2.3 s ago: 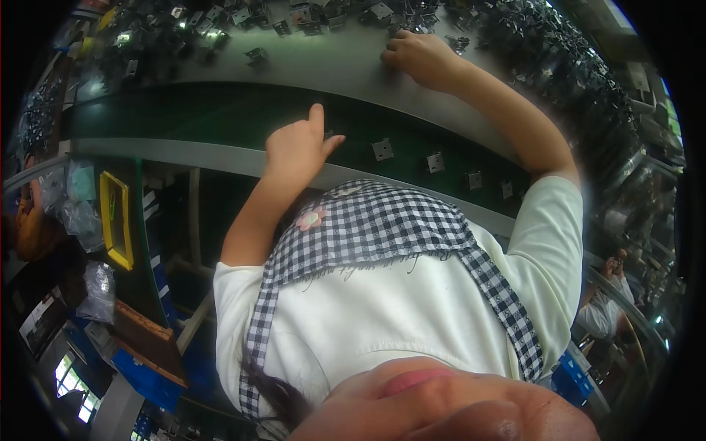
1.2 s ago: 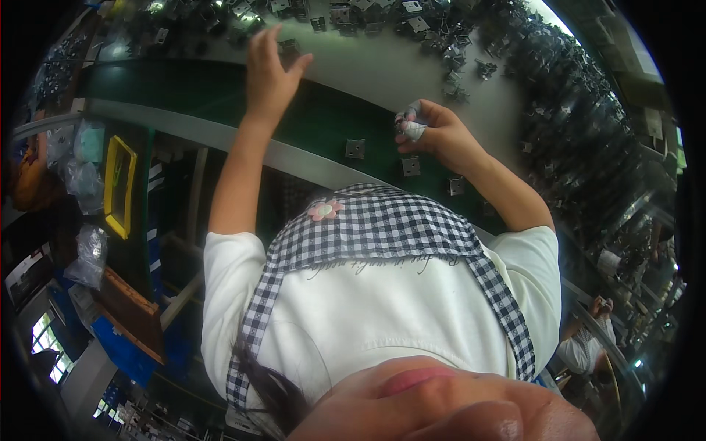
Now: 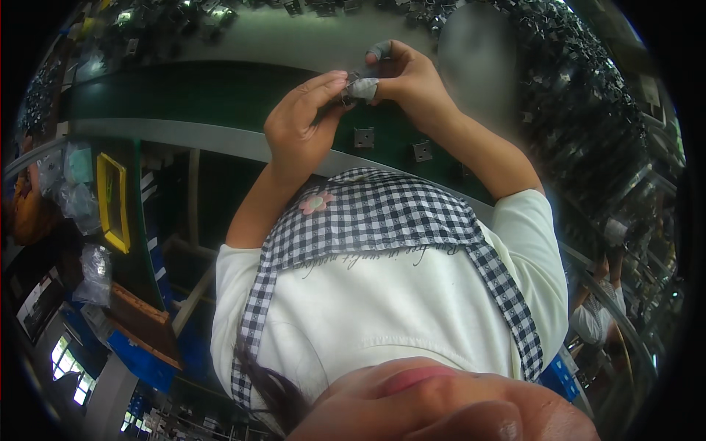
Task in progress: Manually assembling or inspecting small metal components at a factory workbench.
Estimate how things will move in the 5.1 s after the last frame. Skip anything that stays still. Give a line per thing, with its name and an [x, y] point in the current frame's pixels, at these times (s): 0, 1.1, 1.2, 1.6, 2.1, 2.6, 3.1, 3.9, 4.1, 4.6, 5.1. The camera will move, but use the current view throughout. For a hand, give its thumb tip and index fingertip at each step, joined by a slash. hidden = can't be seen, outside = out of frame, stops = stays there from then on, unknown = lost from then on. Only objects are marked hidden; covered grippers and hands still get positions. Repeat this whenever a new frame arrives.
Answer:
metal spring bracket: [353, 88] [337, 117] [339, 123] stops
metal spring bracket: hidden hidden [439, 19] [383, 86] [373, 68] [316, 90] [338, 95] [353, 113] [370, 116] [348, 84] [342, 81]
square metal plate: hidden hidden hidden hidden hidden hidden hidden hidden [301, 13] [338, 88] [337, 85]
left hand: [345, 102]/[341, 81] [342, 121]/[324, 97] [342, 122]/[324, 104] [385, 95]/[382, 75] [261, 60]/[261, 54] [297, 84]/[286, 68] [334, 93]/[338, 79] [277, 15]/outside [280, 30]/[297, 5] [342, 100]/[338, 71] [346, 99]/[341, 68]
right hand: [359, 83]/[363, 59] [448, 20]/[439, 4] [446, 20]/[435, 6] [400, 99]/[391, 82] [372, 80]/[362, 58] [336, 99]/[326, 85] [360, 113]/[343, 97] [365, 108]/[360, 99] [381, 121]/[377, 107] [355, 80]/[354, 66] [355, 82]/[355, 62]

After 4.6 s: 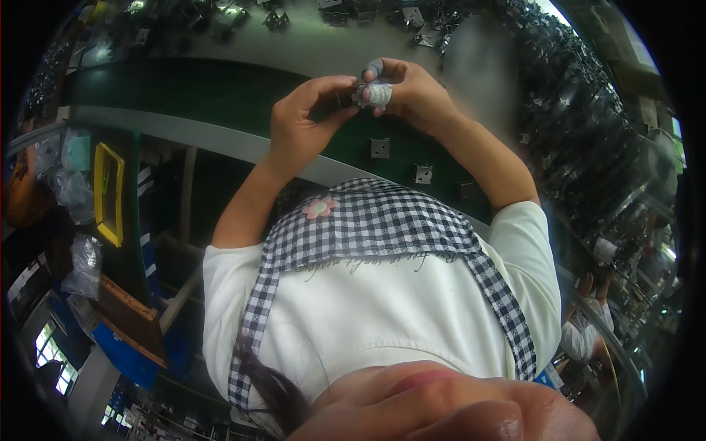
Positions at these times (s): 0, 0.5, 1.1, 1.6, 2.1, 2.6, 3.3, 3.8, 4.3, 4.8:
metal spring bracket: [361, 96] [357, 93] [358, 96] [354, 130] [367, 135] stops
metal spring bracket: hidden hidden hidden [411, 35] [390, 92] [356, 97] [360, 96] [370, 93] [366, 100] [365, 101]
square metal plate: [276, 20] [276, 20] [276, 20] [276, 20] [276, 20] [276, 20] [291, 35] [353, 95] [357, 101] hidden
left hand: [349, 110]/[348, 81] [355, 109]/[353, 79] [360, 114]/[362, 78] [362, 131]/[348, 102] [381, 108]/[384, 85] [348, 96]/[341, 75] [297, 43]/[280, 28] [352, 104]/[352, 78] [353, 105]/[358, 84] [377, 118]/[369, 80]
right hand: [364, 91]/[364, 77] [365, 93]/[366, 73] [362, 99]/[338, 106] [433, 52]/[408, 35] [388, 80]/[377, 80] [365, 113]/[348, 109] [362, 104]/[362, 81] [364, 94]/[364, 78] [369, 91]/[375, 69] [363, 100]/[346, 101]

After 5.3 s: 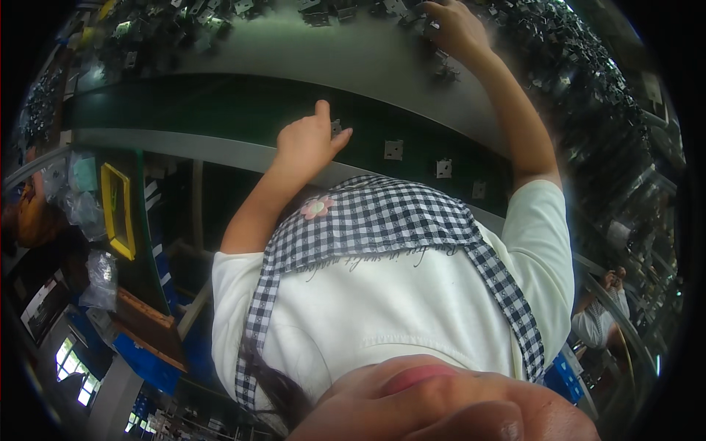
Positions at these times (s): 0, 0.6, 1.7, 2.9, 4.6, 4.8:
metal spring bracket: [335, 128] [396, 153] stops
metal spring bracket: [428, 26] [354, 108] [412, 39] [342, 110] [339, 132] [339, 132]
square metal plate: hidden hidden [269, 32] [336, 112] hidden hidden
left hand: [347, 132]/[322, 116] [346, 84]/[341, 76] [280, 49]/[271, 31] [360, 125]/[347, 85] [338, 53]/[324, 39] [316, 29]/[305, 17]
right hand: [431, 26]/[428, 16] [372, 111]/[354, 104] [420, 37]/[418, 28] [348, 105]/[331, 107] [374, 101]/[370, 88] [376, 106]/[368, 90]

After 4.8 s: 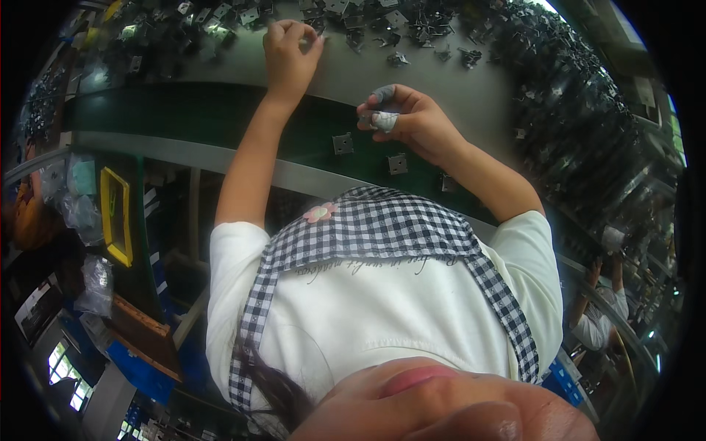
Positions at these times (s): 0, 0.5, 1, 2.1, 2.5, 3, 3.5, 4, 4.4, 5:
metal spring bracket: [366, 116] [385, 120] [364, 126] [339, 121] [324, 118] [331, 131] [338, 144] stops
square metal plate: [312, 40] [281, 68] [296, 92] [332, 120] hidden hidden hidden hidden hidden hidden
metal spring bracket: hidden hidden hidden hidden hidden [348, 88] [343, 117] [355, 117] [353, 113] [340, 109]
square metal plate: hidden hidden hidden hidden hidden hidden hidden hidden [310, 86] [334, 111]
left hand: [320, 40]/[310, 27] [279, 65]/[265, 49] [308, 101]/[288, 85] [337, 133]/[345, 109] [343, 133]/[326, 98] [340, 113]/[329, 91] [339, 111]/[331, 96] [325, 36]/[309, 13] [318, 88]/[306, 73] [336, 118]/[337, 95]
right hand: [378, 119]/[371, 102] [391, 118]/[389, 105] [371, 133]/[372, 111] [345, 114]/[341, 92] [332, 119]/[320, 122] [358, 77]/[354, 68] [356, 124]/[337, 123] [361, 117]/[361, 105] [359, 118]/[357, 89] [346, 103]/[348, 81]

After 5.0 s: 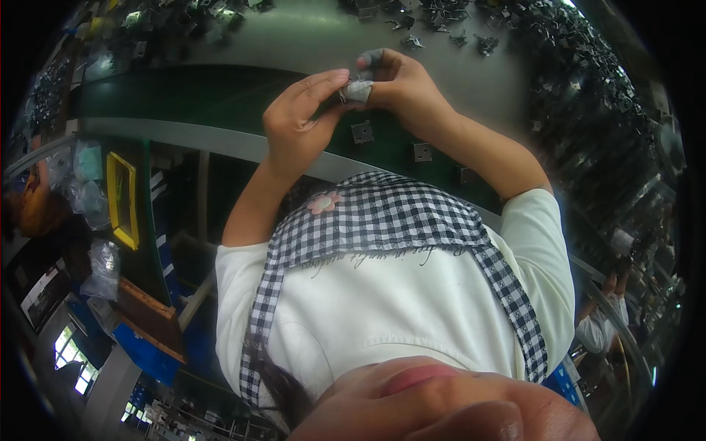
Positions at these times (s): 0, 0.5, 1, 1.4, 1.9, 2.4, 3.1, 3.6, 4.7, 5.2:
metal spring bracket: [349, 93] [366, 90] [352, 106] [339, 124] stops
metal spring bracket: [413, 41] [413, 41] [398, 55] [369, 91] [348, 55] [334, 33] [360, 95] [354, 104] hidden hidden
metal spring bracket: hidden hidden hidden hidden hidden hidden hidden hidden [423, 36] [368, 103]
left hand: [345, 102]/[345, 78] [379, 107]/[368, 66] [349, 98]/[334, 68] [368, 102]/[362, 78] [396, 63]/[398, 31] [338, 48]/[335, 23] [361, 105]/[359, 83] [356, 116]/[359, 90] [381, 95]/[375, 81] [368, 110]/[369, 87]
right hand: [355, 87]/[358, 65] [369, 88]/[356, 86] [411, 64]/[408, 52] [394, 80]/[376, 78] [433, 86]/[431, 81] [425, 5]/[426, 1] [373, 90]/[377, 80] [358, 96]/[353, 81] [429, 40]/[417, 29] [388, 86]/[387, 66]

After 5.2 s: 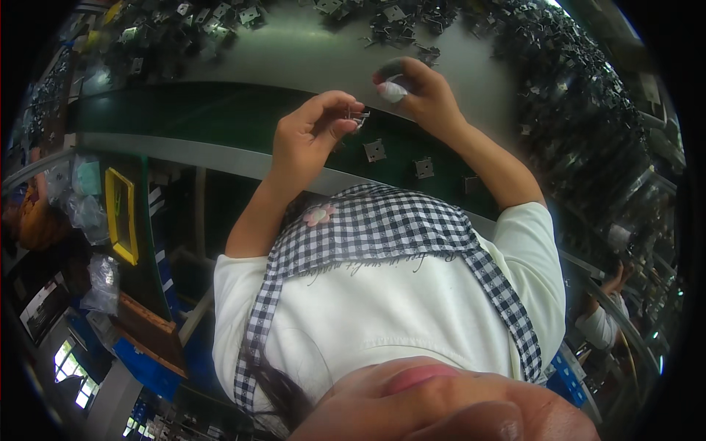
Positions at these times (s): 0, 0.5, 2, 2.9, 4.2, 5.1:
metal spring bracket: [357, 117] [336, 121] [339, 126] [377, 121] [354, 125] [341, 147]
square metal plate: hidden hidden hidden [202, 46] [349, 126] hidden
left hand: [358, 124]/[358, 101] [336, 124]/[336, 105] [341, 141]/[343, 109] [204, 49]/[197, 41] [355, 140]/[363, 111] [348, 123]/[342, 108]
right hand: [377, 99]/[375, 79] [340, 112]/[332, 112] [348, 126]/[338, 116] [383, 122]/[382, 113] [354, 125]/[351, 96] [408, 39]/[408, 29]

